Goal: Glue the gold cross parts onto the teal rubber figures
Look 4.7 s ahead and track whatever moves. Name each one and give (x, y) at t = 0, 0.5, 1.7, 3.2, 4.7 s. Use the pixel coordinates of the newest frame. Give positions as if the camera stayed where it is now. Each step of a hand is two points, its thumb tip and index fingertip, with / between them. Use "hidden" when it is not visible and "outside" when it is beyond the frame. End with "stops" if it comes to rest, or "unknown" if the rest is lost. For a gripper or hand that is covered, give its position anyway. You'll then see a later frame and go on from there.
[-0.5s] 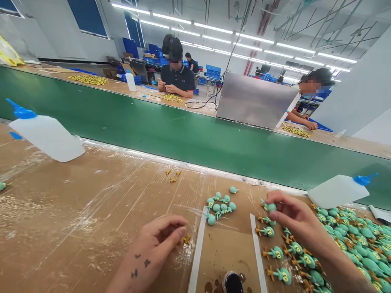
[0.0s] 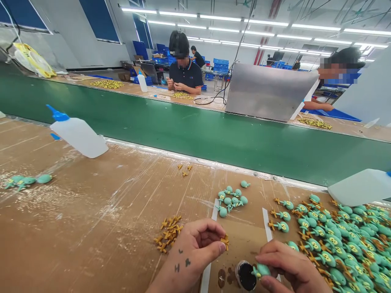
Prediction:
teal rubber figure: (261, 271) hidden (298, 227) hidden hidden
teal rubber figure: hidden hidden hidden (259, 232) (261, 262)
gold cross part: (225, 242) (232, 253) (286, 222) hidden hidden
left hand: (226, 247)/(224, 239) (234, 261)/(227, 253) (190, 237)/(198, 229) (185, 184)/(177, 202) (224, 243)/(226, 244)

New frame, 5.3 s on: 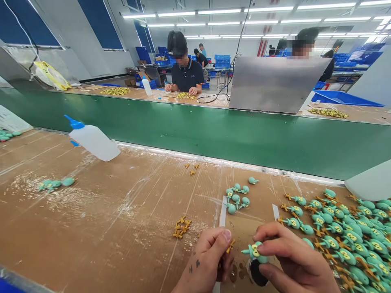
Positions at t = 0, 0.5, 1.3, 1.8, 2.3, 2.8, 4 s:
teal rubber figure: (257, 251) (249, 246) (306, 228) (299, 230) (297, 231) hidden (298, 236)
handful of gold cross parts: (229, 247) (220, 241) (207, 230) (208, 237) (218, 245) hidden hidden
left hand: (230, 228)/(224, 254) (232, 228)/(229, 254) (220, 215)/(219, 212) (219, 215)/(227, 213) (231, 221)/(227, 238) (278, 225)/(287, 236) (274, 234)/(275, 237)
right hand: (261, 267)/(258, 260) (252, 261)/(248, 255) (309, 234)/(305, 228) (304, 233)/(298, 230) (299, 221)/(293, 230) (301, 229)/(290, 239) (299, 241)/(295, 232)

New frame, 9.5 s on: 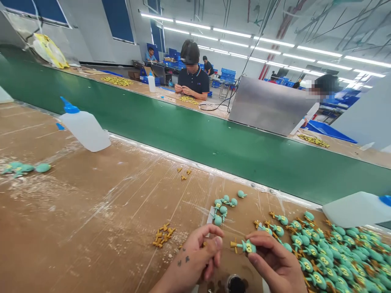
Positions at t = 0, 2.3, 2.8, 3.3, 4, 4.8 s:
teal rubber figure: hidden hidden hidden (246, 261) (245, 251) (281, 221)
handful of gold cross parts: hidden (206, 250) (200, 246) (204, 249) (207, 250) (193, 245)
gold cross part: hidden (218, 250) (218, 250) (225, 255) (231, 250) hidden
left hand: (224, 235)/(223, 239) (218, 252)/(220, 246) (221, 254)/(213, 246) (227, 261)/(222, 252) (229, 259)/(219, 242) (208, 237)/(206, 225)

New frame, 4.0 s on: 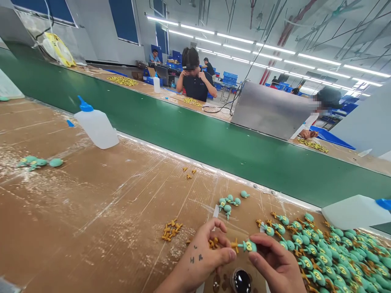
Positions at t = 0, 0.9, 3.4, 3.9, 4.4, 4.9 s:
teal rubber figure: (249, 246) (282, 220) hidden hidden hidden hidden
teal rubber figure: hidden hidden hidden (248, 256) (242, 251) (280, 231)
handful of gold cross parts: (213, 243) (201, 238) (212, 242) (210, 242) (210, 241) (195, 232)
left hand: (235, 252)/(224, 237) (215, 231)/(212, 220) (231, 245)/(227, 241) (233, 252)/(224, 245) (226, 248)/(224, 242) (206, 215)/(204, 211)
right hand: (253, 251)/(252, 242) (275, 216)/(274, 216) unknown

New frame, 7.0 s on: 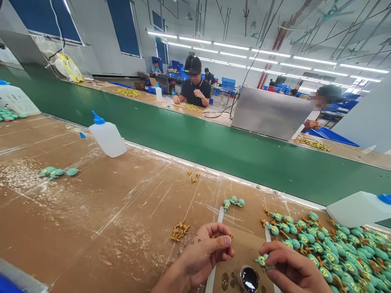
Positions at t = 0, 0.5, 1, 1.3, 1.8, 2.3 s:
teal rubber figure: (264, 260) (258, 257) (252, 253) (247, 252) (276, 237) (296, 227)
handful of gold cross parts: (215, 237) (217, 238) (216, 243) (215, 244) (203, 232) (193, 221)
gold cross part: (231, 238) (233, 243) (236, 251) (235, 250) hidden hidden
left hand: (236, 242)/(228, 237) (237, 245)/(229, 238) (238, 253)/(231, 246) (239, 250)/(230, 245) (248, 266)/(236, 259) (201, 209)/(194, 202)

